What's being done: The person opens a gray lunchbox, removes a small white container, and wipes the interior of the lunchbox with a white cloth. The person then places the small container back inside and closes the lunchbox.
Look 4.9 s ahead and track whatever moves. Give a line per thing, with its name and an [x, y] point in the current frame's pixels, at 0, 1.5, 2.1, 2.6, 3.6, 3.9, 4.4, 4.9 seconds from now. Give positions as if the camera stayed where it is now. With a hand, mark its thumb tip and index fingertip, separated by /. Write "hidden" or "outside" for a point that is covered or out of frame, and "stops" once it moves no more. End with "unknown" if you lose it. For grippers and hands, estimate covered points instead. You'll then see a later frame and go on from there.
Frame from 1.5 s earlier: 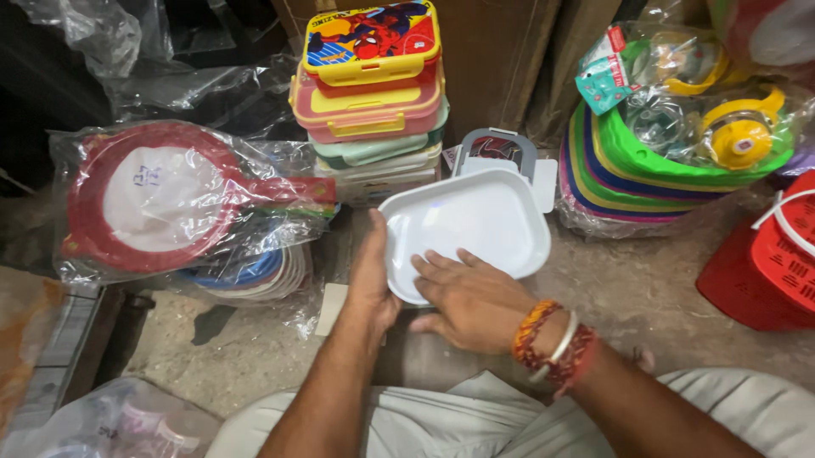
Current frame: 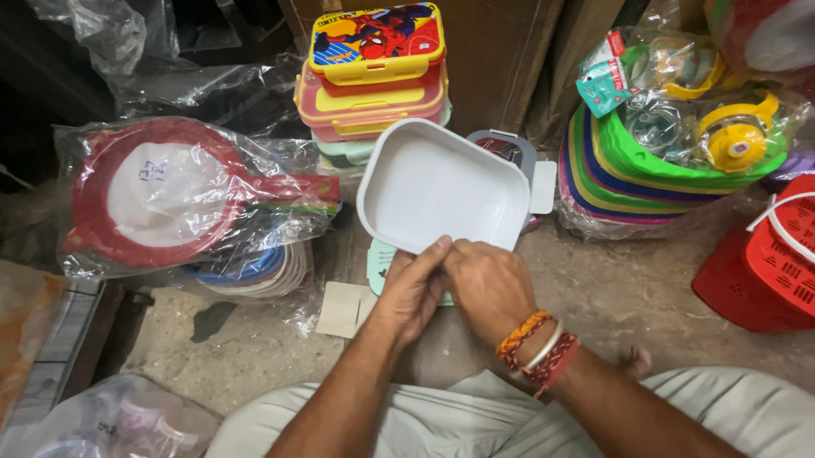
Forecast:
light gray lunchbox base: [443, 191] [432, 186] [431, 204] [435, 208] [442, 216] [438, 198] [407, 209] [455, 180]
left hand: [440, 242]/[448, 226] [363, 192]/[385, 189] [370, 208]/[378, 196] [356, 209]/[388, 198] [366, 205]/[390, 196] [413, 225]/[426, 212] [367, 198]/[386, 200] [408, 226]/[404, 190]
right hand: [450, 269]/[450, 264] [455, 257]/[443, 244] [484, 247]/[482, 244] [429, 258]/[465, 195] [498, 261]/[498, 268] [435, 293]/[440, 293] [470, 269]/[463, 263] [440, 277]/[440, 280]

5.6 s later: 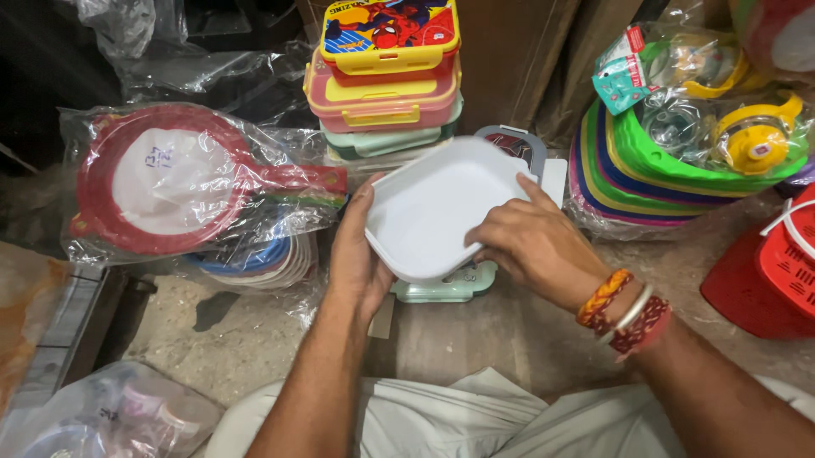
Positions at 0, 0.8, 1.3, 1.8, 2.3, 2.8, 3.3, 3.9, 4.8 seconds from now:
left hand: [366, 192]/[387, 175] [368, 189]/[383, 233] [374, 190]/[385, 236] [379, 192]/[387, 233] [416, 196]/[421, 209] [395, 198]/[414, 226] [383, 194]/[399, 239] [385, 196]/[407, 237] [385, 197]/[400, 238]
right hand: [490, 254]/[473, 242] [427, 290]/[402, 243] [415, 295]/[417, 237] [498, 218]/[510, 142] [467, 233]/[442, 181] [431, 265]/[415, 203] [448, 256]/[427, 228] [448, 243]/[454, 210] [437, 246]/[459, 213]

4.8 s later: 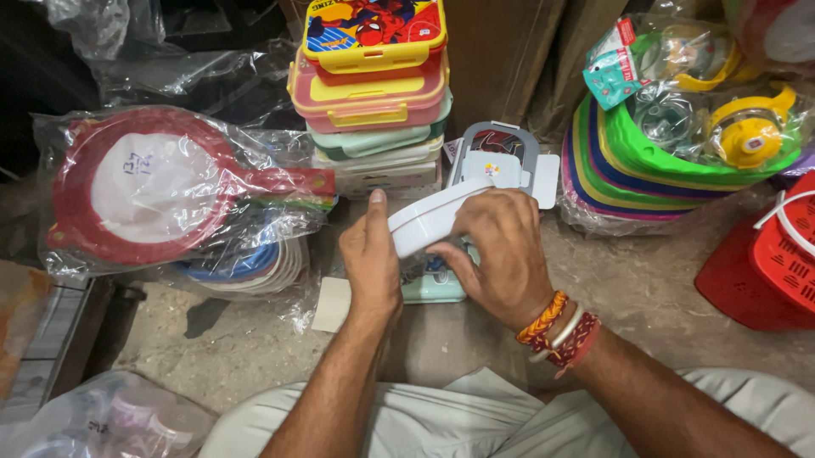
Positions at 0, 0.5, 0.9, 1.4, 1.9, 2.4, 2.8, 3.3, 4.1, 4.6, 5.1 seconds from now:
light gray lunchbox base: [439, 218] [437, 218] [433, 207] [438, 209] [445, 196] [452, 200] [446, 200] [450, 198] [448, 188] [433, 212] [422, 215]
left hand: [375, 197]/[392, 239] [411, 201]/[408, 214] [360, 195]/[377, 219] [361, 187]/[393, 206] [358, 193]/[383, 222] [366, 198]/[389, 223] [366, 198]/[381, 226] [361, 206]/[379, 216] [333, 195]/[373, 207] [372, 186]/[403, 219] [348, 199]/[378, 202]
right hand: [429, 247]/[450, 213] [455, 239]/[438, 187] [460, 218]/[480, 153] [471, 227]/[451, 165] [444, 255]/[414, 215] [444, 261]/[423, 214] [476, 229]/[471, 172] [426, 263]/[413, 201] [501, 197]/[519, 127] [467, 232]/[444, 176] [458, 230]/[446, 181]

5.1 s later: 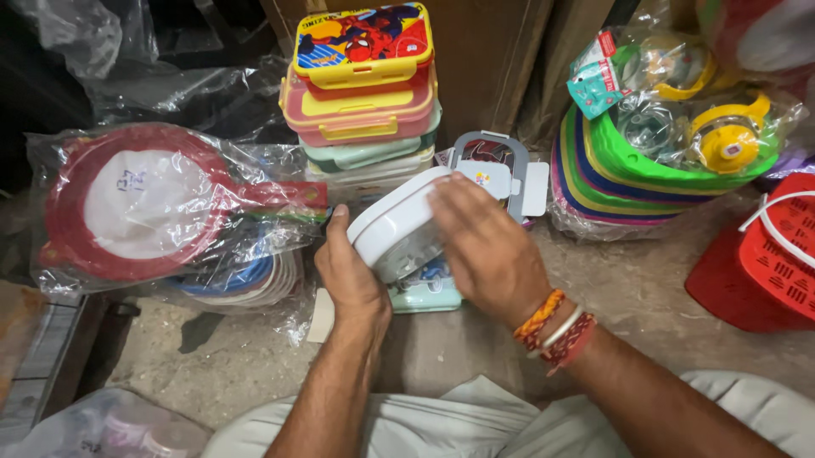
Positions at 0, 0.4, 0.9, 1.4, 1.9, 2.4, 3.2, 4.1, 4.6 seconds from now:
light gray lunchbox base: [410, 225] [406, 222] [415, 194] [437, 213] [415, 196] [411, 200] [414, 196] [438, 211] [446, 226]
left hand: [336, 211]/[367, 214] [309, 210]/[359, 202] [309, 201]/[359, 172] [368, 207]/[375, 201] [344, 203]/[370, 191] [348, 206]/[363, 194] [351, 204]/[366, 189] [331, 211]/[389, 200] [350, 216]/[393, 206]
right hand: [445, 240]/[431, 192] [439, 237]/[450, 164] [465, 204]/[483, 176] [493, 187]/[494, 155] [391, 335]/[394, 256] [413, 310]/[412, 238] [419, 300]/[433, 211] [388, 342]/[383, 250] [390, 306]/[403, 213]

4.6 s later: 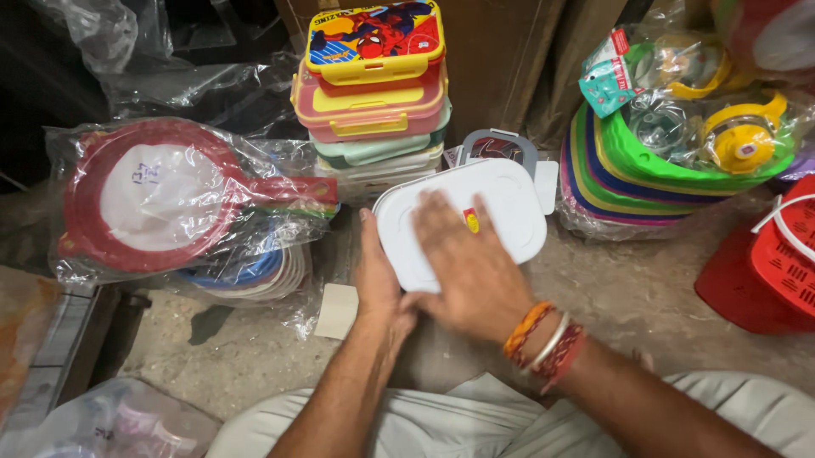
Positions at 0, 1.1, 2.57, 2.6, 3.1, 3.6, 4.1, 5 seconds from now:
light gray lunchbox base: [460, 225] [455, 222] [420, 259] [419, 257] [415, 255] [411, 258] [406, 265] [409, 266]
small white container: [504, 179] [504, 179] [504, 179] [504, 179] [487, 177] [466, 197] [393, 243] [380, 268]
gray printed lunchbox lid: [499, 153] [499, 153] [499, 153] [499, 153] [499, 153] [499, 153] [499, 153] [485, 184]
left hand: [364, 213]/[406, 205] [365, 213]/[406, 203] [363, 248]/[352, 216] [362, 248]/[351, 217] [363, 260]/[349, 236] [359, 252]/[352, 242] [333, 240]/[355, 244] [347, 249]/[353, 249]
right hand: [403, 303]/[417, 211] [394, 314]/[403, 227] [521, 201]/[532, 180] [520, 199]/[532, 177] [496, 210]/[508, 154] [474, 226]/[494, 187] [392, 268]/[429, 228] [522, 223]/[529, 234]

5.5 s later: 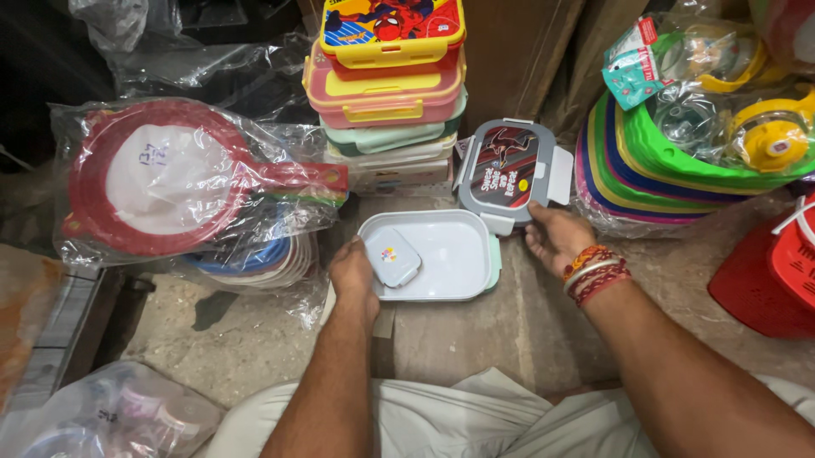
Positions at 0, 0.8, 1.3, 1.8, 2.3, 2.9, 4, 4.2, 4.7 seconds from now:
light gray lunchbox base: [424, 256] [444, 264] stops
gray printed lunchbox lid: [506, 172] [537, 160] [465, 228] [458, 243] [448, 249] stops
left hand: [356, 236]/[364, 235] [376, 220]/[360, 228] [382, 203]/[401, 209] [388, 217]/[387, 217] [381, 230]/[369, 237] [375, 235]/[374, 240] [381, 239]/[368, 238] stops
right hand: [531, 202]/[529, 207] [595, 124]/[597, 135] [536, 169]/[515, 180] [514, 225]/[517, 207] [502, 233]/[505, 217] [500, 243]/[513, 226] [490, 250]/[514, 233] stops

